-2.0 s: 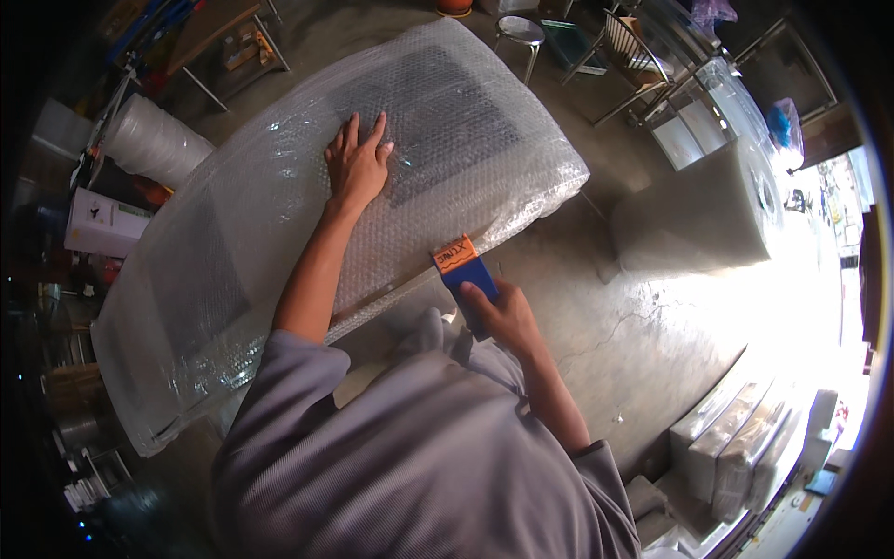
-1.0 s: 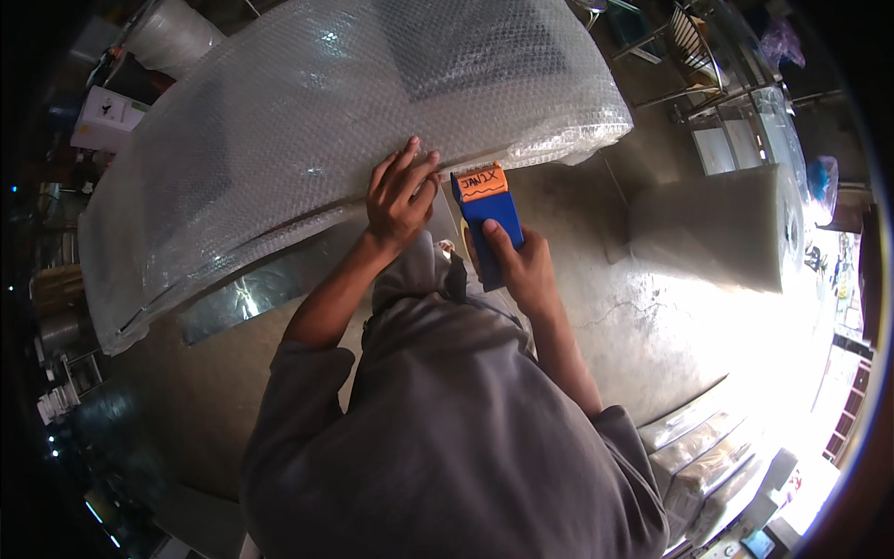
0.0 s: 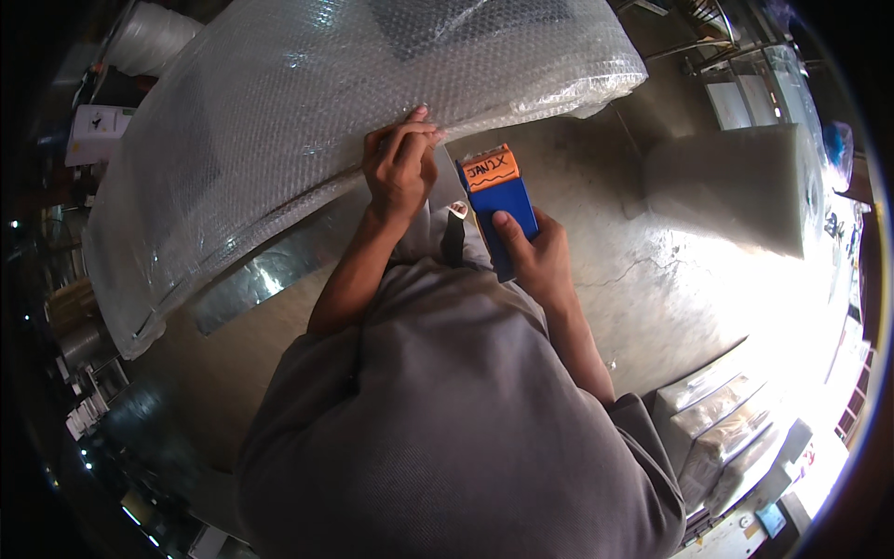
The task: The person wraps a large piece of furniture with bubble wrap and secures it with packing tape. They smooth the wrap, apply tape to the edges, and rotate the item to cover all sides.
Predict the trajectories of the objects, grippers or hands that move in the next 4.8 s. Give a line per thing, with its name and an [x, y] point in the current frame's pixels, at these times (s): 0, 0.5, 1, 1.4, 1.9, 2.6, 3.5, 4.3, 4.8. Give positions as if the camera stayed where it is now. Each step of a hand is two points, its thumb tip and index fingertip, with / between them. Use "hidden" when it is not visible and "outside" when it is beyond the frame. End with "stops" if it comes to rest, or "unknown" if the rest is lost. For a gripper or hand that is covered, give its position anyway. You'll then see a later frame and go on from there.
blue and orange tape dispenser: [499, 205] [493, 215] [455, 183] [462, 169] [523, 248] [515, 142] [483, 160] [502, 260] [400, 270]
left hand: [429, 133]/[434, 139] [431, 131]/[425, 138] [445, 185]/[477, 162] [416, 163]/[451, 139] [515, 207]/[512, 199] [472, 8]/outside [462, 160]/[497, 140] [477, 206]/[462, 192] [371, 227]/[383, 229]
right hand: [495, 212]/[502, 230] [490, 223]/[490, 230] [445, 175]/[450, 177] [451, 171]/[471, 178] [518, 262]/[525, 250] [517, 142]/[524, 172] [479, 155]/[482, 164] [495, 259]/[498, 271] [388, 284]/[410, 261]

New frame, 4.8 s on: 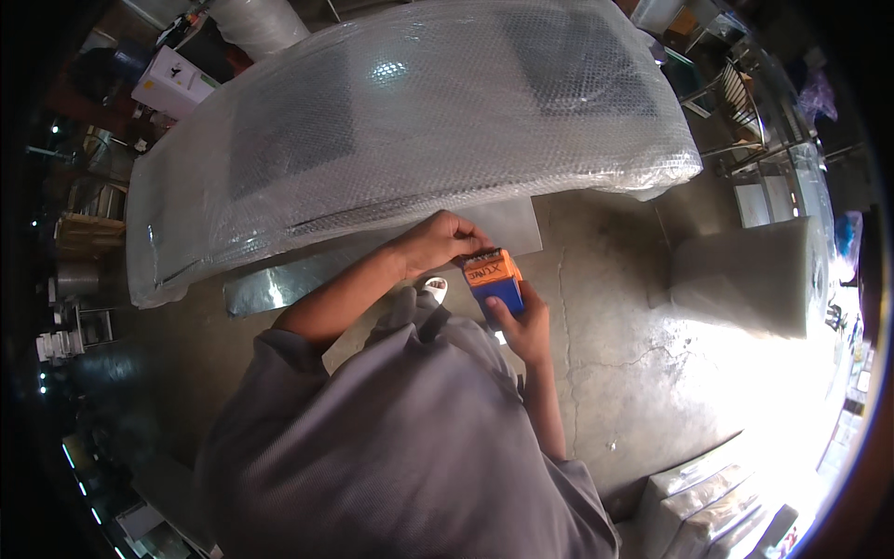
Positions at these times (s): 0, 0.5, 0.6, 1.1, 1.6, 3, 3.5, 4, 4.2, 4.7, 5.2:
blue and orange tape dispenser: [496, 289] [454, 253] [460, 239] [464, 254] [464, 254] [447, 256] [473, 254] [468, 258] [454, 264] [455, 279] [467, 246]
left hand: [487, 242]/[492, 249] [452, 188]/[450, 195] [455, 155]/[454, 162] [452, 116]/[452, 91] [454, 165]/[444, 132] [435, 101]/[435, 67] [428, 242]/[437, 180] [432, 208]/[441, 185] [429, 215]/[432, 183] [425, 211]/[426, 186] [431, 213]/[438, 183]
right hand: [486, 297]/[503, 285] [440, 265]/[463, 268] [447, 252]/[469, 262] [458, 256]/[473, 275] [457, 263]/[474, 266] [441, 254]/[453, 281] [469, 251]/[476, 270] [463, 259]/[463, 276] [448, 267]/[460, 293] [451, 281]/[460, 293] [463, 244]/[461, 244]

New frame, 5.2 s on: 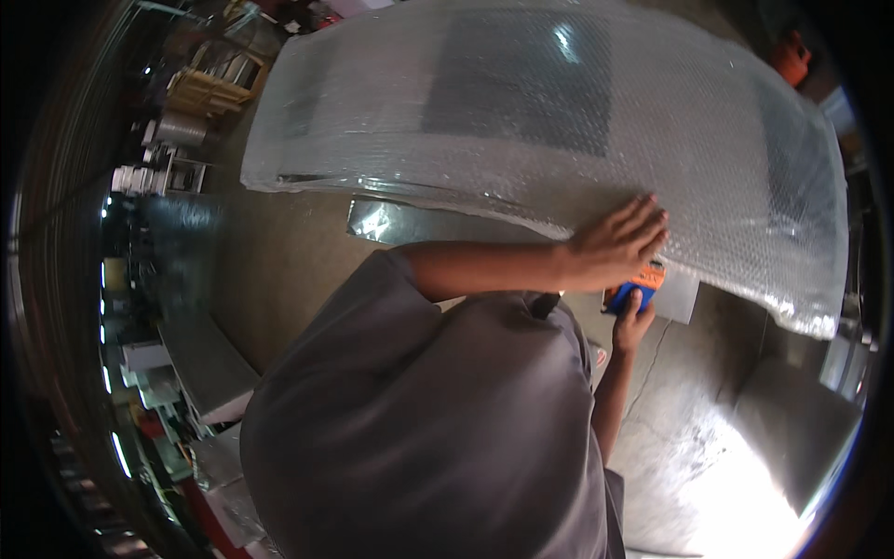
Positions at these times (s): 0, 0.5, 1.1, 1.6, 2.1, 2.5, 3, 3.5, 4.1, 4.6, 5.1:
blue and orange tape dispenser: [636, 291] [635, 321] [534, 393] [422, 352] [370, 286] [284, 262] [283, 247] [300, 218] [288, 227] [281, 225] [281, 234]
left hand: [638, 256]/[660, 232] [624, 276]/[653, 269] [563, 298]/[578, 271] [354, 248]/[353, 224] [291, 161]/[294, 145] [272, 230]/[288, 230] [277, 208]/[288, 204] [321, 111]/[324, 93] [310, 189]/[303, 160] [308, 183]/[304, 163] [302, 180]/[304, 163]
right hand: [636, 289]/[630, 283] [631, 304]/[655, 323] [536, 391]/[531, 406] [415, 353]/[423, 356] [360, 284]/[375, 292] [271, 265]/[298, 261] [269, 256]/[294, 254] [290, 218]/[307, 230] [277, 229]/[294, 245] [269, 230]/[289, 243] [270, 238]/[288, 252]

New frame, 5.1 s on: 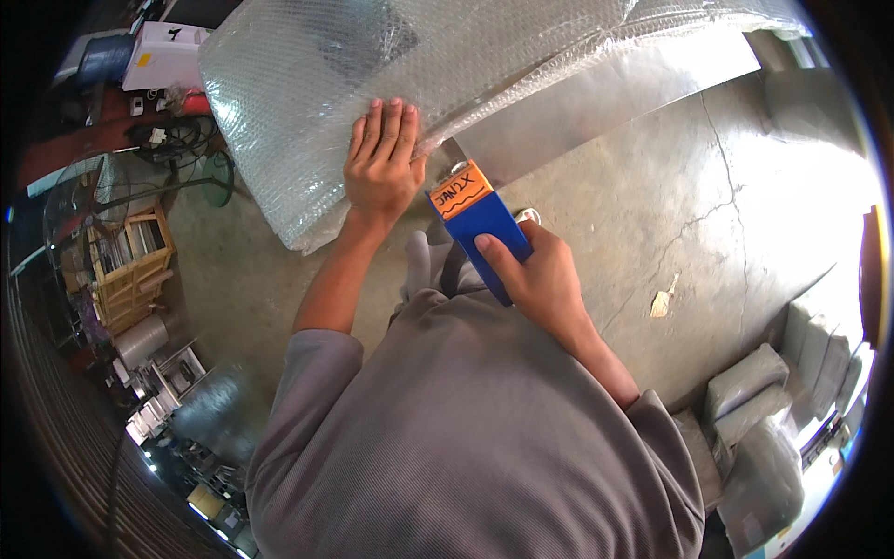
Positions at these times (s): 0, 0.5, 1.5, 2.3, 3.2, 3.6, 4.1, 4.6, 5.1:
blue and orange tape dispenser: [482, 225] [481, 229] [468, 200] [450, 169] [553, 225] [555, 220] [552, 139] [552, 138] [557, 143]
left hand: [415, 143]/[411, 107] [414, 142]/[407, 107] [396, 146]/[398, 114] [409, 169]/[448, 140] [461, 195]/[460, 163] [537, 178]/[545, 171] outside [475, 7]/outside [497, 98]/[502, 42]
right hand: [482, 241]/[507, 246] [485, 250]/[509, 242] [469, 212]/[480, 199] [441, 168]/[452, 170] [550, 240]/[553, 227] [551, 247]/[570, 216] [550, 146]/[564, 159] [550, 143]/[564, 163] [555, 147]/[572, 175]

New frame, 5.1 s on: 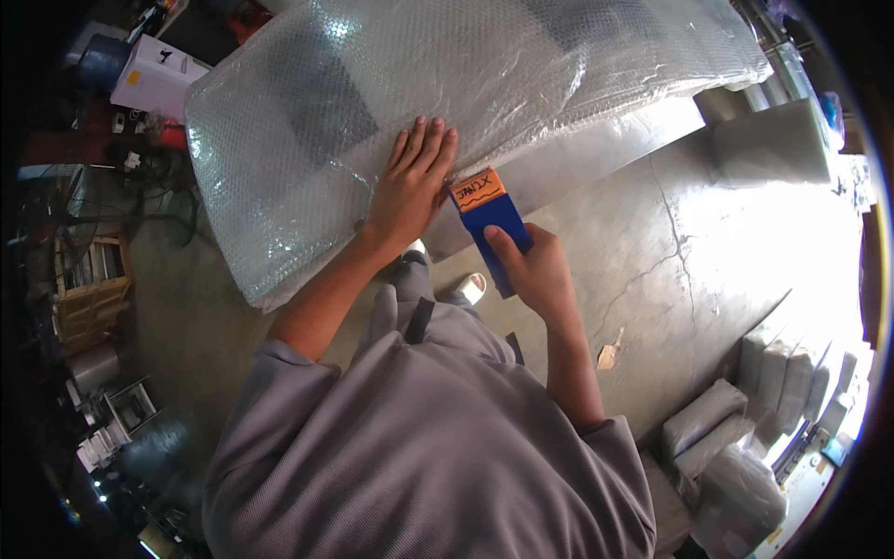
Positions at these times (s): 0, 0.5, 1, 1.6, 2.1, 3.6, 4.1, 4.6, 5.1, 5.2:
blue and orange tape dispenser: [492, 224] [490, 226] [493, 223] [491, 237] [476, 216] [507, 316] [423, 305] [336, 302] [288, 274] [268, 258]
left hand: [443, 181]/[451, 130] [443, 174]/[451, 137] [451, 183]/[451, 134] [457, 181]/[456, 146] [435, 187]/[447, 146] [419, 247]/[426, 216] [374, 287]/[388, 272] [291, 294]/[303, 273] [232, 283]/[237, 269] [223, 281]/[226, 271]
right hand: [489, 229]/[505, 250] [487, 229]/[504, 255] [489, 228]/[510, 255] [489, 245]/[506, 268] [474, 222]/[475, 219] [513, 324]/[512, 328] [430, 323]/[436, 282] [331, 320]/[358, 277] [271, 289]/[317, 247] [252, 272]/[298, 237]

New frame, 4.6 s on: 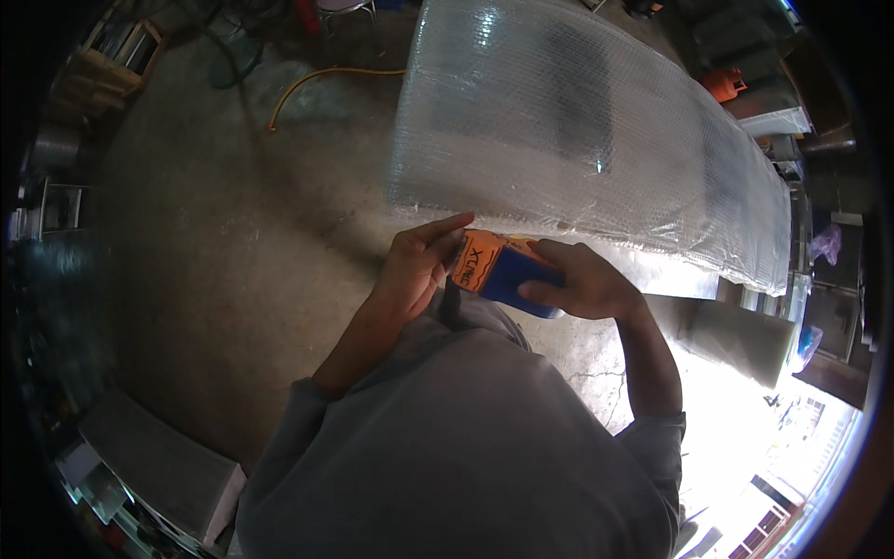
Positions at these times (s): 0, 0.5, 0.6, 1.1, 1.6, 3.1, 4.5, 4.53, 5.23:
blue and orange tape dispenser: [508, 273] [497, 219] [497, 192] [481, 165] [629, 209] [767, 270] [746, 306] [748, 306] [742, 291]
left hand: [456, 233]/[468, 219] [372, 166]/[376, 156] [334, 152]/[337, 145] [386, 168]/[381, 152] [510, 220]/[494, 165] [665, 235]/[659, 212] [772, 292]/[767, 282] [772, 290]/[768, 281] [782, 291]/[779, 280]
right hand: [517, 289]/[527, 263] [499, 225]/[531, 218] [496, 196]/[536, 201] [448, 164]/[487, 170] [611, 204]/[641, 203] [764, 271]/[768, 267] [752, 305]/[748, 303] [753, 304]/[750, 303] [743, 292]/[747, 289]

